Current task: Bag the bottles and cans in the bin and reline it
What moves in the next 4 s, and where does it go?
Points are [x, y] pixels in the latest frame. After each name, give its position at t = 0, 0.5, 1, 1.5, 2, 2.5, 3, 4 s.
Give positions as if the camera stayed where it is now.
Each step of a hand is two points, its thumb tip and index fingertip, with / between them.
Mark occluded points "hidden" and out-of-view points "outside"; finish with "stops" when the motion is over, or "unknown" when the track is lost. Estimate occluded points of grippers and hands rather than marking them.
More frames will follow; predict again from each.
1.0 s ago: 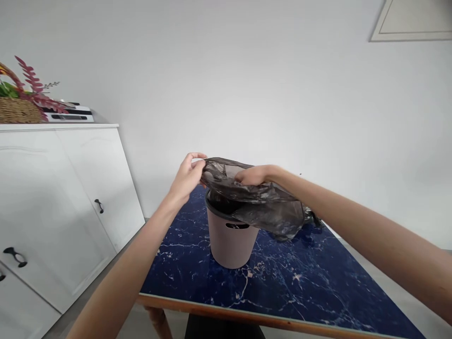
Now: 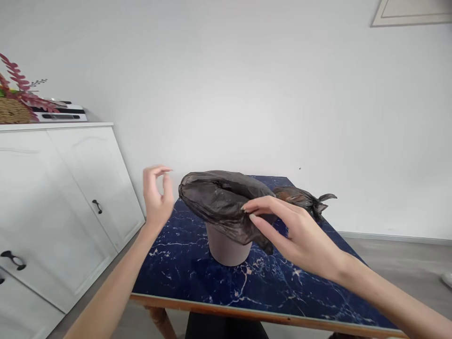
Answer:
thin black bin liner: [225, 204] [232, 204] [237, 199] [239, 198] [235, 202] [232, 217] [238, 218] [342, 221]
mauve plastic waste bin: [229, 239] [229, 239] [229, 239] [229, 239] [229, 239] [229, 239] [237, 226] [336, 231]
right hand: [253, 224]/[243, 215] [251, 194]/[251, 183] [261, 185]/[264, 191] [274, 189]/[274, 188] [265, 226]/[264, 224] [259, 250]/[255, 245] [248, 224]/[252, 217] [329, 252]/[380, 242]

